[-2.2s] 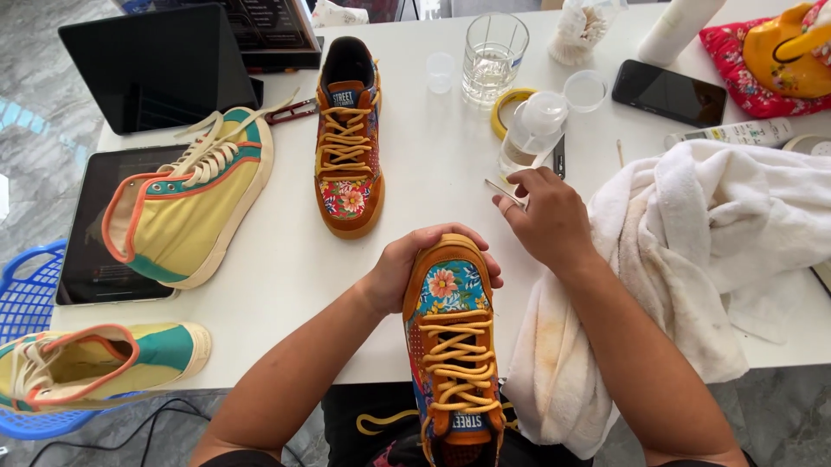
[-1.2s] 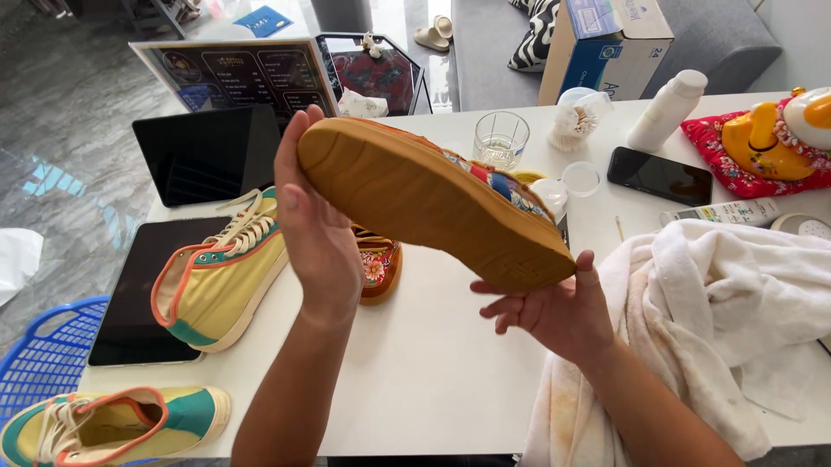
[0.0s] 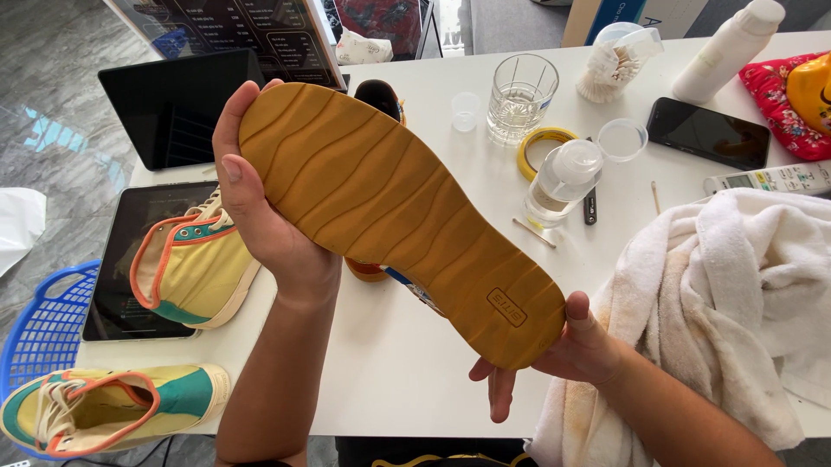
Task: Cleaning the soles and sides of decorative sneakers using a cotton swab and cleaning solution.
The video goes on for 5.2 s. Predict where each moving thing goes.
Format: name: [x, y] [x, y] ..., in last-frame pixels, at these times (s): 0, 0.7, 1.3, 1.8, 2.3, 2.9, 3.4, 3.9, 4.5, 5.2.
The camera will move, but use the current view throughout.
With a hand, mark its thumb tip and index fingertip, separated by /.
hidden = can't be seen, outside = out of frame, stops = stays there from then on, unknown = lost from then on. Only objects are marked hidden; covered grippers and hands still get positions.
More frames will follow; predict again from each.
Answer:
orange patchwork sneaker with teal floral toe: [400, 221] [388, 288] [381, 248] [387, 245] [393, 242] [383, 232] [382, 228] [384, 225] [427, 204] [430, 217]
left hand: [222, 164]/[259, 100] [230, 429]/[200, 249] [196, 242]/[209, 144] [227, 197]/[244, 120] [264, 167]/[267, 112] [260, 163]/[256, 106] [255, 173]/[247, 105] [224, 188]/[218, 107] [289, 129]/[297, 89] [299, 134]/[316, 111]
right hand: [586, 292]/[473, 331] [563, 263]/[467, 300] [555, 287]/[476, 379] [558, 295]/[478, 375] [554, 296]/[467, 343] [554, 298]/[465, 330] [544, 307]/[477, 380] [563, 335]/[480, 351] [567, 290]/[496, 289] [543, 306]/[499, 309]

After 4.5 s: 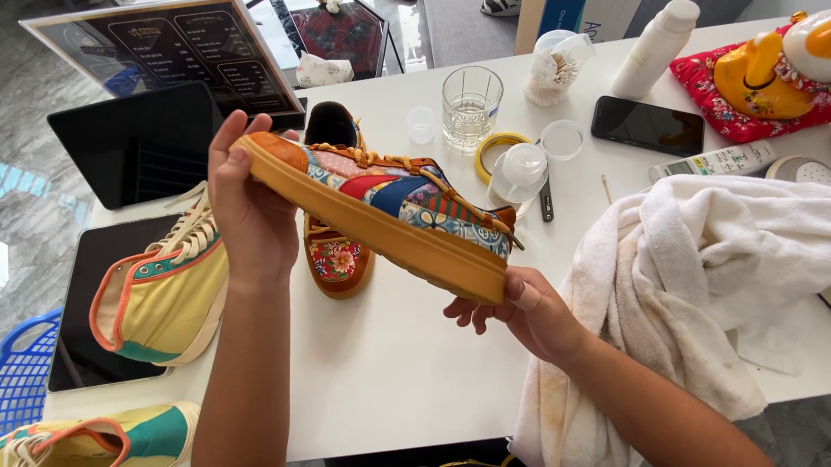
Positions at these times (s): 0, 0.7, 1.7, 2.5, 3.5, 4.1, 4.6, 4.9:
orange patchwork sneaker with teal floral toe: [379, 210] [386, 222] [367, 259] [388, 336] [369, 355] [352, 377] [353, 392] [359, 387]
left hand: [231, 150]/[239, 111] [247, 154]/[265, 130] [242, 187]/[269, 147] [385, 448]/[298, 392] [341, 372]/[283, 319] [330, 373]/[283, 315] [330, 361]/[271, 303] [332, 357]/[276, 300]
right hand: [521, 279]/[460, 286] [502, 298]/[463, 306] [480, 331]/[450, 313] [512, 231]/[469, 226] [451, 375]/[458, 316] [410, 424]/[432, 404] outside/[413, 466] outside/[414, 463]

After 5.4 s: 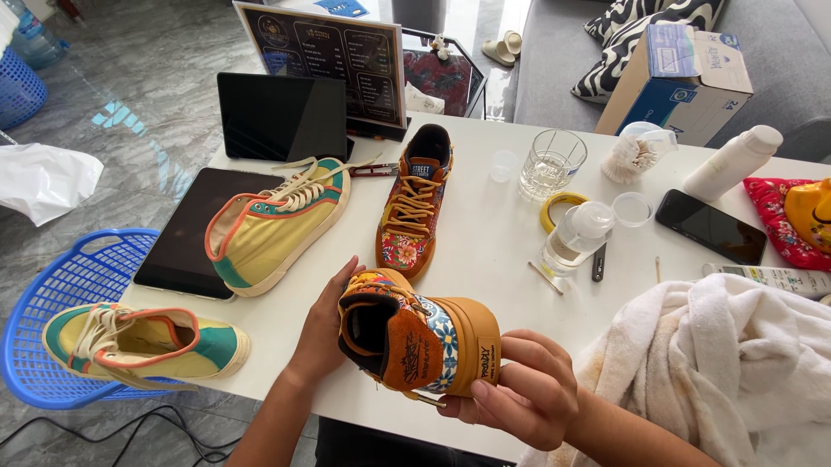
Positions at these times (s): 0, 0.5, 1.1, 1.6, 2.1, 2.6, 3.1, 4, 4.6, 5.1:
orange patchwork sneaker with teal floral toe: [415, 337] [454, 294] [455, 295] [455, 290] [458, 211] [470, 194] [478, 167] [487, 153] stops
orange patchwork sneaker with red floral toe: [414, 202] [414, 202] [414, 202] [418, 211] [410, 181] [422, 169] [432, 159] [435, 148] stops
yellow and teal high-top sneaker: [277, 230] [277, 230] [277, 230] [277, 230] [277, 230] [277, 230] [277, 230] [277, 230] [277, 230] [310, 217]
stained white towel: [708, 376] [708, 376] [708, 376] [708, 376] [708, 376] [708, 376] [708, 376] [781, 360] [756, 353] [756, 353]
red-handled thread snips: [374, 170] [374, 170] [374, 170] [374, 170] [370, 170] [390, 161] stops
left hand: [381, 321]/[354, 255] [424, 382]/[392, 309] [427, 310]/[390, 242] [437, 257]/[393, 201] [430, 231]/[393, 175] [427, 221]/[405, 167] [443, 210]/[415, 161] [449, 206]/[437, 171] [455, 232]/[448, 200] [295, 231]/[266, 220]
right hand: [438, 405]/[477, 381] [527, 247]/[525, 220] [437, 357]/[488, 267] [424, 365]/[460, 284] [444, 264]/[465, 210] [444, 226]/[479, 184] [456, 202]/[486, 161] [734, 448]/[701, 402] [471, 253]/[472, 241] [459, 274]/[462, 260]

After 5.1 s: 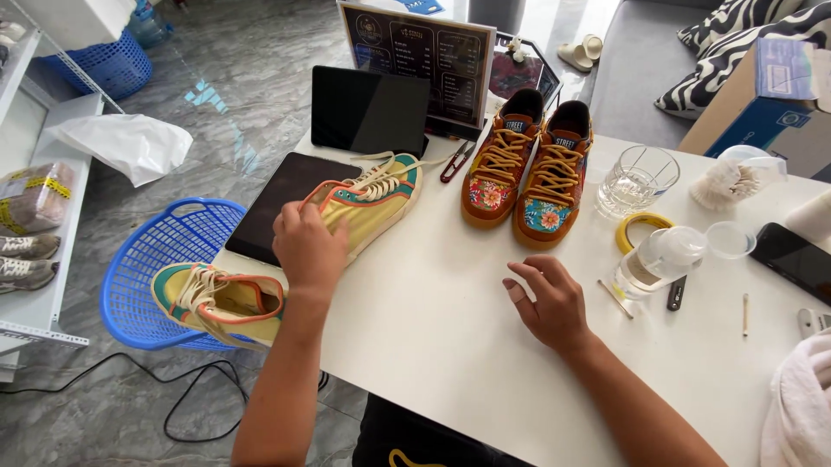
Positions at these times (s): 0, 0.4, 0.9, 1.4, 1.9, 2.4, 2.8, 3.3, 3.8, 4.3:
yellow and teal high-top sneaker: [364, 208] [403, 234] [525, 301] [553, 309] [598, 335] [572, 321] [567, 331] [577, 328] [560, 314] [561, 318]
left hand: [346, 220]/[319, 207] [354, 254]/[332, 278] [461, 351]/[445, 376] [479, 409]/[462, 391] [536, 288]/[536, 231] [523, 286]/[521, 230] [536, 297]/[512, 216] [530, 298]/[530, 232] [527, 290]/[512, 237] [528, 293]/[521, 250]
right hand: [508, 282]/[513, 268] [504, 297]/[511, 258] [531, 344]/[493, 280] [557, 352]/[517, 282] [589, 316]/[523, 290] [567, 311]/[509, 308] [559, 365]/[511, 367] [568, 309]/[506, 335] [551, 286]/[488, 337] [555, 293]/[493, 332]

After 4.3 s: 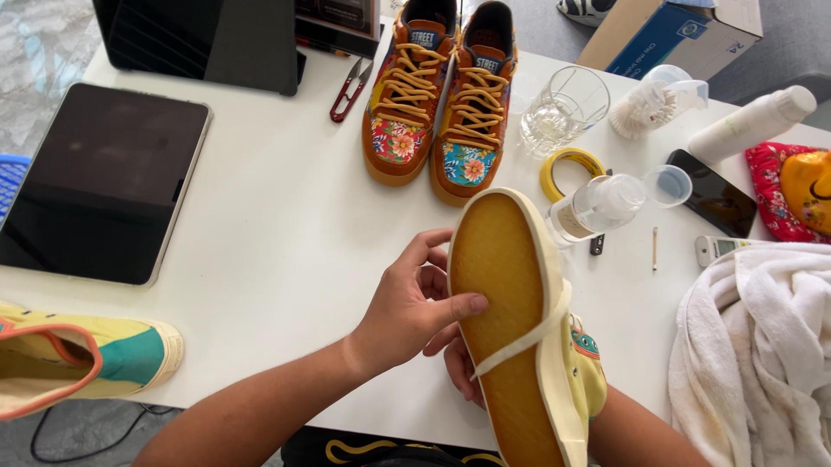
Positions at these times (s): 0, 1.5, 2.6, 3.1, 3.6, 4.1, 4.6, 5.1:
yellow and teal high-top sneaker: [522, 331] [497, 335] [553, 449] [535, 446] [526, 453] outside [559, 392] [524, 359]
left hand: [483, 304]/[466, 237] [428, 237]/[413, 242] [628, 256]/[671, 189] [630, 312]/[640, 290] [643, 338]/[638, 309] [624, 330]/[623, 296] [570, 328]/[575, 316] [474, 229]/[477, 232]
right hand: [515, 300]/[437, 345] [654, 263]/[616, 277] [638, 287]/[612, 281] [700, 217]/[661, 229] outside [493, 434]/[523, 394] [594, 420]/[584, 396] [567, 367]/[566, 351]

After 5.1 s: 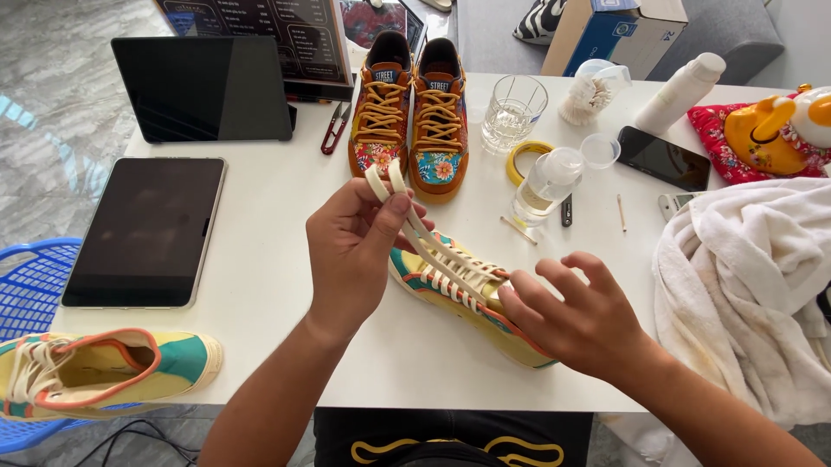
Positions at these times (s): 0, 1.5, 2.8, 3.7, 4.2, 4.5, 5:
yellow and teal high-top sneaker: [467, 296] [498, 311] [499, 310] [489, 311] [490, 309] [491, 308] [482, 307]
left hand: [401, 194]/[408, 200] [505, 322]/[509, 301] [500, 285]/[490, 263] [480, 263]/[503, 276] [492, 303]/[516, 262] [502, 328]/[523, 303] [502, 322]/[519, 307]
right hand: [515, 306]/[509, 291] [533, 265]/[534, 274] [529, 273]/[496, 249] [529, 296]/[530, 278] [488, 373]/[513, 373] [457, 394]/[482, 404] [515, 295]/[512, 247]

